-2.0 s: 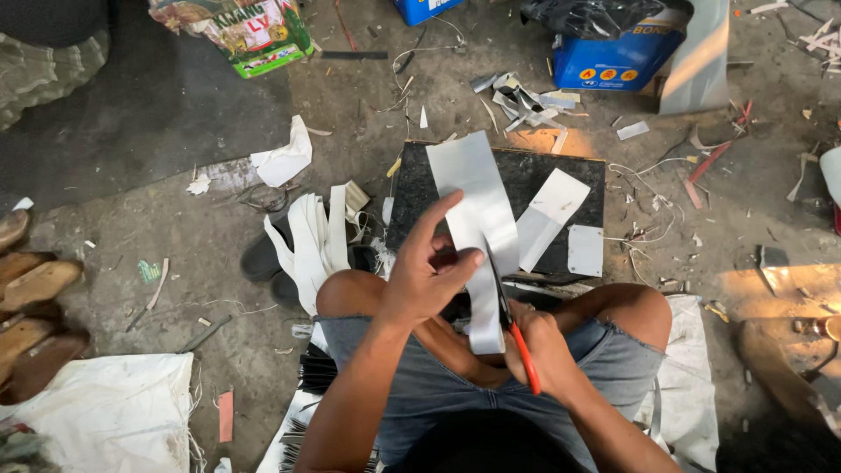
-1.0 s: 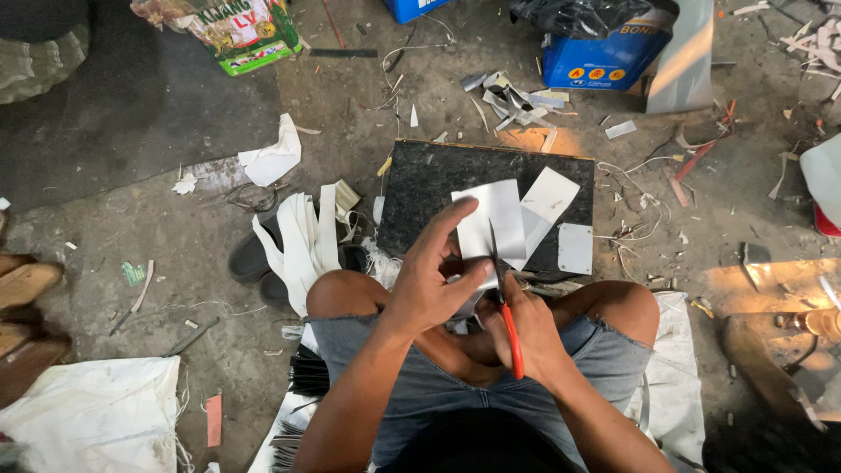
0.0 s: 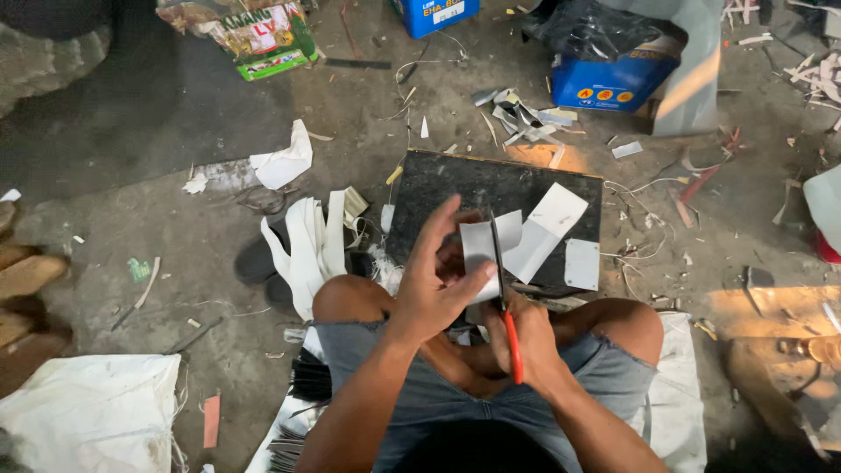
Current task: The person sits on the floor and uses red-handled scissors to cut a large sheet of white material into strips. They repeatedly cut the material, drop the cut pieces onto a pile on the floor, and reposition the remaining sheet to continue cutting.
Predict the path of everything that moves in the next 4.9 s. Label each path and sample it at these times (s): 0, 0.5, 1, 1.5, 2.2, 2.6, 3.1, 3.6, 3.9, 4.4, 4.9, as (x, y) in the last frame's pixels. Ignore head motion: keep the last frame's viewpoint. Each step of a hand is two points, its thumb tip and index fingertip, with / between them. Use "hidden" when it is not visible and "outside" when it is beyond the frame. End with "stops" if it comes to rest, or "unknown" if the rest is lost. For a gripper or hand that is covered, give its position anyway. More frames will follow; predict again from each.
red-handled scissors: (505, 305) (503, 337) (537, 352) (555, 368) (589, 385) (629, 331) (571, 303) (573, 308) (605, 311) (661, 287) (645, 289)
white-silver sheet: (489, 250) (437, 287) (277, 198) hidden hidden hidden hidden hidden hidden hidden hidden
white-silver length of material: (545, 230) (545, 230) (545, 230) (545, 230) (563, 225) (567, 271) (533, 284) (525, 300) (544, 323) (584, 297) (572, 301)
left hand: (485, 271)/(459, 208) (439, 299)/(440, 280) (273, 208)/(269, 198) (378, 290)/(376, 277) (568, 238)/(541, 211) (567, 310)/(561, 292) (516, 324)/(518, 311) (516, 342)/(520, 308) (499, 342)/(498, 299) (508, 337)/(510, 310) (520, 332)/(515, 329)
right hand: (490, 311)/(489, 297) (483, 348)/(489, 369) (520, 366)/(517, 357) (537, 372)/(546, 376) (574, 366)/(581, 367) (579, 314)/(588, 316) (538, 306)/(550, 303) (533, 323)/(546, 314) (553, 329)/(573, 309) (598, 292)/(601, 277) (587, 296)/(588, 285)

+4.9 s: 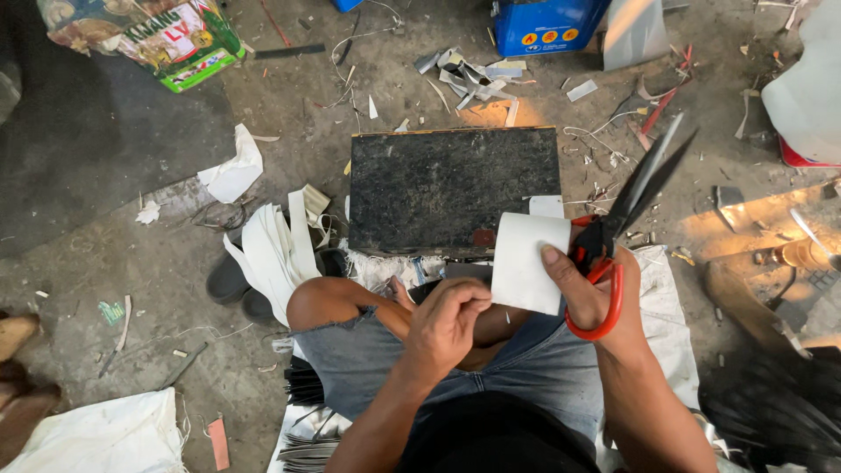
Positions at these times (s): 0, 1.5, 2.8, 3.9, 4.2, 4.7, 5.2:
red-handled scissors: (607, 234) (596, 237) (512, 324) (509, 322) (509, 314) (505, 312) (509, 301)
white-silver length of material: (530, 263) (527, 311) (491, 241) (481, 245) (487, 242) (475, 223) (479, 230)
left hand: (488, 300)/(484, 297) (482, 269)/(438, 227) (487, 272)/(469, 210) (481, 266)/(443, 192) (487, 277)/(462, 201) (478, 260)/(453, 193) (489, 272)/(461, 203)
right hand: (547, 252)/(549, 239) (562, 284)/(545, 257) (494, 334)/(499, 318) (494, 330)/(503, 321) (493, 327)/(502, 311) (496, 330)/(498, 318) (500, 315)/(495, 298)

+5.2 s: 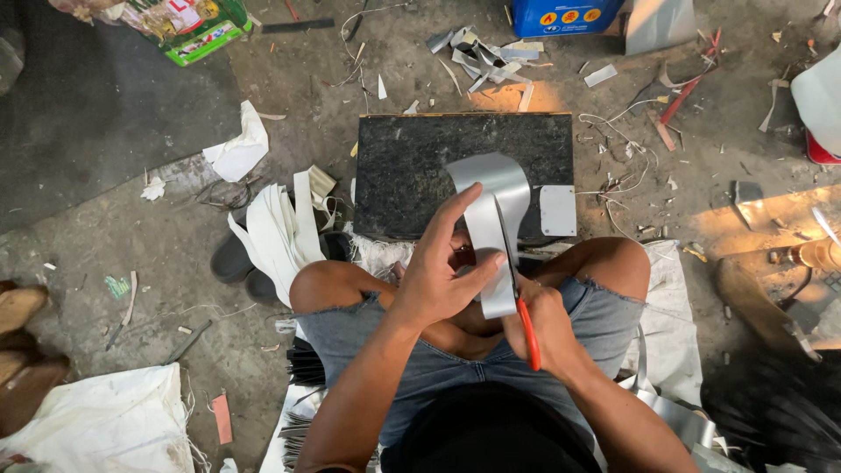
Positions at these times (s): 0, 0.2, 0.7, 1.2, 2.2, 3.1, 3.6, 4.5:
red-handled scissors: (518, 292) (510, 303) (516, 277) (511, 287) (510, 264) (575, 258) (642, 320) (593, 299)
white-silver length of material: (493, 217) (482, 215) (499, 200) (488, 180) (490, 196) (410, 123) (415, 86) (400, 175)
left hand: (500, 260)/(476, 188) (470, 226)/(443, 160) (497, 245)/(476, 171) (484, 210)/(468, 147) (495, 221)/(484, 170) (408, 107)/(362, 42) (415, 20)/outside (290, 230)/(285, 200)
right hand: (508, 305)/(503, 288) (511, 318)/(504, 305) (504, 300)/(513, 266) (497, 290)/(495, 283) (491, 270)/(503, 266) (556, 260)/(560, 258) (624, 315)/(613, 331) (587, 314)/(592, 319)

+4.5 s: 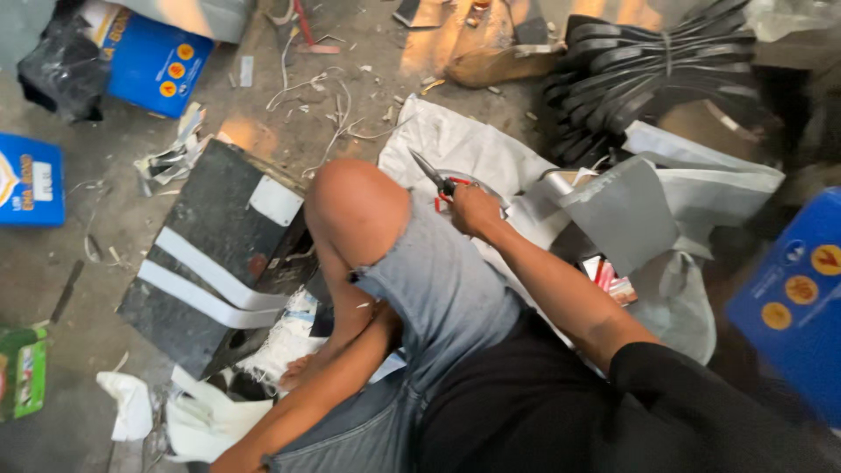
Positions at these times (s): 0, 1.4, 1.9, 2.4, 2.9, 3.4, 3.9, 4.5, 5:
white-silver length of material: (204, 300) (214, 342) (296, 309) (316, 331) (299, 270) (264, 304) (263, 304) (267, 313) (260, 338)
left hand: (166, 445)/(142, 429) (169, 326)/(142, 315) (259, 306)/(257, 285) (296, 284)/(311, 282) (252, 314)/(244, 295) (304, 250)/(290, 233) (293, 258)/(290, 237) (293, 255)/(290, 233) (296, 259)/(287, 240)
right hand: (451, 201)/(461, 198) (427, 218)/(427, 207) (285, 284)/(237, 269) (301, 317)/(267, 319) (319, 231)/(310, 213) (317, 222)/(300, 217) (351, 221)/(310, 220) (323, 206)/(326, 205) (327, 212)/(340, 222)

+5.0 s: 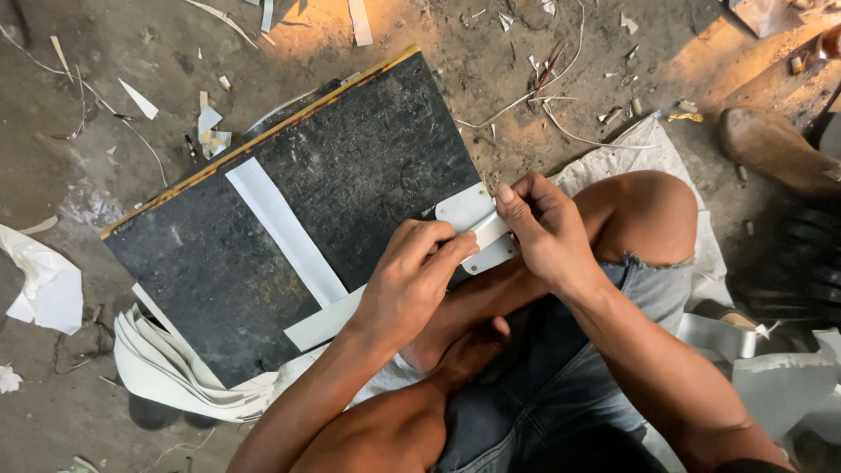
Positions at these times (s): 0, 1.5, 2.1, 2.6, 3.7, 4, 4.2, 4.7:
white-silver length of material: (355, 305) (497, 232) (502, 219) (513, 202) (483, 148) (422, 270) (342, 284) (349, 277)
left hand: (464, 259)/(474, 237) (477, 259)/(488, 235) (485, 261)/(494, 235) (499, 255)/(500, 231) (429, 254)/(444, 203) (406, 300)/(417, 257) (455, 280)/(448, 237) (464, 270)/(465, 239)
right hand: (504, 193)/(506, 209) (511, 159)/(520, 175) (522, 133)/(537, 138) (553, 116)/(570, 113) (487, 402)/(490, 368) (507, 255)/(498, 222) (503, 241)/(492, 216) (529, 247)/(493, 226)

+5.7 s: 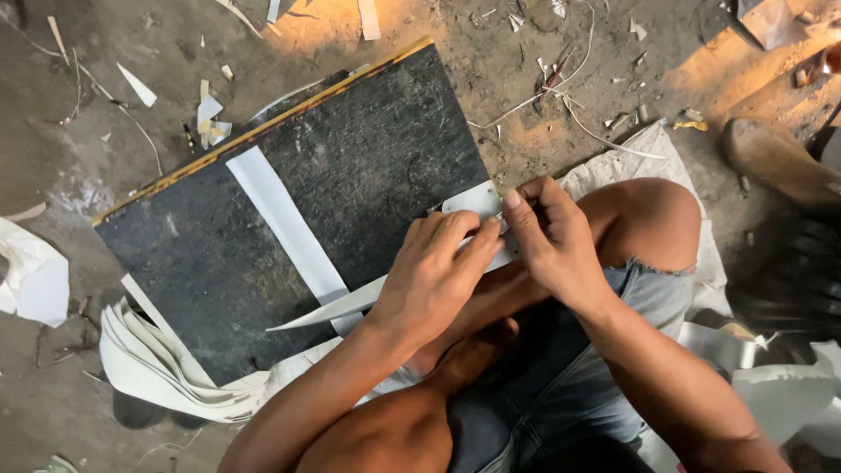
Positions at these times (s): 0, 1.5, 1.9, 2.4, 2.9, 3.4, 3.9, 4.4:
white-silver length of material: (361, 300) (504, 221) (511, 208) (515, 192) (525, 181) (524, 182) (584, 120) (553, 35)
white-silver strip: (289, 234) (289, 234) (289, 234) (289, 234) (289, 234) (289, 234) (289, 234) (271, 254)
left hand: (493, 254)/(493, 226) (487, 258)/(491, 225) (492, 256)/(494, 226) (497, 252)/(497, 223) (502, 247)/(499, 221) (509, 237)/(502, 225) (489, 264)/(506, 234) (294, 221)/(226, 198)
right hand: (510, 201)/(514, 209) (515, 156)/(521, 172) (520, 142)/(529, 158) (531, 120)/(544, 131) (555, 100)/(564, 107) (564, 88)/(577, 86) (735, 66)/(734, 55) (587, 127)/(591, 124)

